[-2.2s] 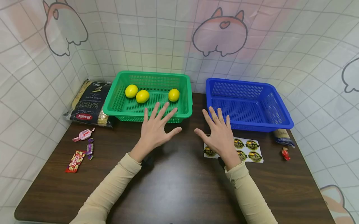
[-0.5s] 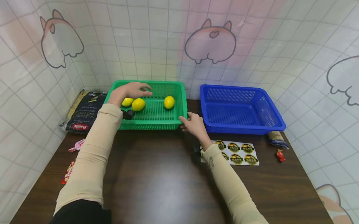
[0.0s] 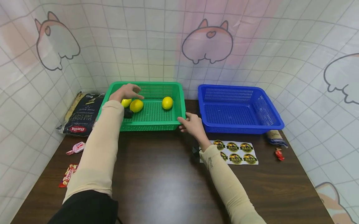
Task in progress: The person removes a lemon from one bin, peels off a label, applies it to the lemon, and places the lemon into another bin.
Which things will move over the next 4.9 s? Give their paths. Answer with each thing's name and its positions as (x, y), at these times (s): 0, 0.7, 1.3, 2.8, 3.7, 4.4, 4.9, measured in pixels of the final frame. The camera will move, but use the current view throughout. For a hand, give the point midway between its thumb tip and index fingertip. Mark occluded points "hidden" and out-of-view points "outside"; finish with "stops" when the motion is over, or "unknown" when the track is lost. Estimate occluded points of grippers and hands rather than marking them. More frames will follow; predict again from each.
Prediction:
yellow lemon: (136, 106) (137, 106) (140, 99) (176, 140) (182, 145) stops
round black and gold label: hidden hidden hidden (204, 144) (203, 142) (187, 143) (185, 145)
left hand: (144, 95) (143, 104) (144, 99) (179, 135) (183, 139) (182, 138) (182, 136)
right hand: (180, 115) (180, 115) (179, 116) (201, 139) (202, 139) (188, 137) (186, 138)

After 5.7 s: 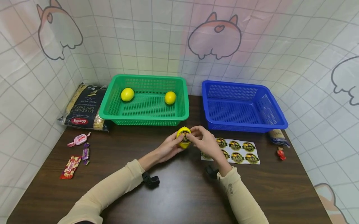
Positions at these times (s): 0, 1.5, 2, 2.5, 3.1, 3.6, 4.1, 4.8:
yellow lemon: (184, 138) (192, 139) (194, 137) (201, 124) (223, 93) (221, 94) (215, 103) (217, 106)
round black and gold label: (185, 137) (192, 139) (194, 137) (201, 123) (223, 91) (222, 90) (215, 100) (218, 106)
left hand: (186, 132) (188, 132) (190, 131) (192, 122) (200, 123) (208, 119) stops
right hand: (187, 132) (192, 129) (193, 129) (201, 114) (222, 84) (220, 88) (213, 99) (217, 89)

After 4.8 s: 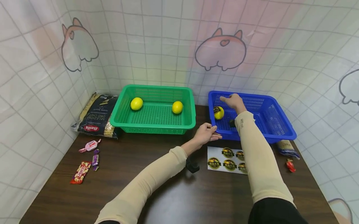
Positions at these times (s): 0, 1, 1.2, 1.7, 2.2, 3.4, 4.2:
left hand: (214, 127) (204, 136) (200, 141) (199, 145) (192, 130) (174, 87) (177, 97)
right hand: (223, 98) (213, 117) (209, 128) (199, 134) (194, 121) (192, 118) (192, 118)

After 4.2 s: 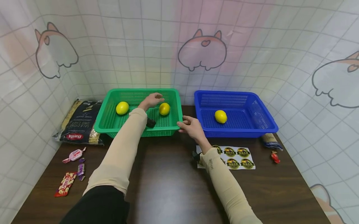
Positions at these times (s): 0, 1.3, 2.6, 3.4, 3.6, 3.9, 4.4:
yellow lemon: (164, 109) (166, 103) (174, 125) (184, 153) (185, 154) (185, 151) (184, 144)
round black and gold label: (203, 161) (203, 161) (203, 161) (203, 161) (203, 160) (203, 160) (201, 144)
left hand: (164, 98) (167, 105) (172, 121) (183, 149) (183, 150) (182, 147) (183, 141)
right hand: (179, 119) (179, 119) (195, 149) (200, 157) (200, 157) (199, 156) (197, 139)

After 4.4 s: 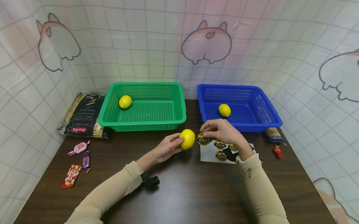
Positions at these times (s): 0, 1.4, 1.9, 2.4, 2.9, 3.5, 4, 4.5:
yellow lemon: (187, 139) (187, 143) (184, 141) (185, 137) (186, 137) (185, 138) (189, 139) (204, 115)
round black and gold label: (204, 139) (189, 142) (185, 141) (185, 137) (187, 137) (188, 137) (190, 138) (205, 114)
right hand: (200, 134) (187, 135) (185, 133) (186, 131) (187, 130) (187, 129) (187, 132) (201, 109)

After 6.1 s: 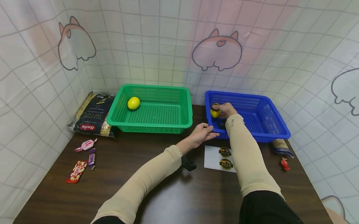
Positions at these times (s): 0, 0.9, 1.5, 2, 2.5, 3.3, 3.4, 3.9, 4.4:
left hand: (211, 127) (210, 127) (210, 129) (201, 135) (195, 143) (184, 134) (182, 130) (175, 105) (160, 86)
right hand: (213, 108) (212, 100) (210, 113) (203, 133) (199, 143) (195, 126) (194, 123) (188, 119) (188, 119)

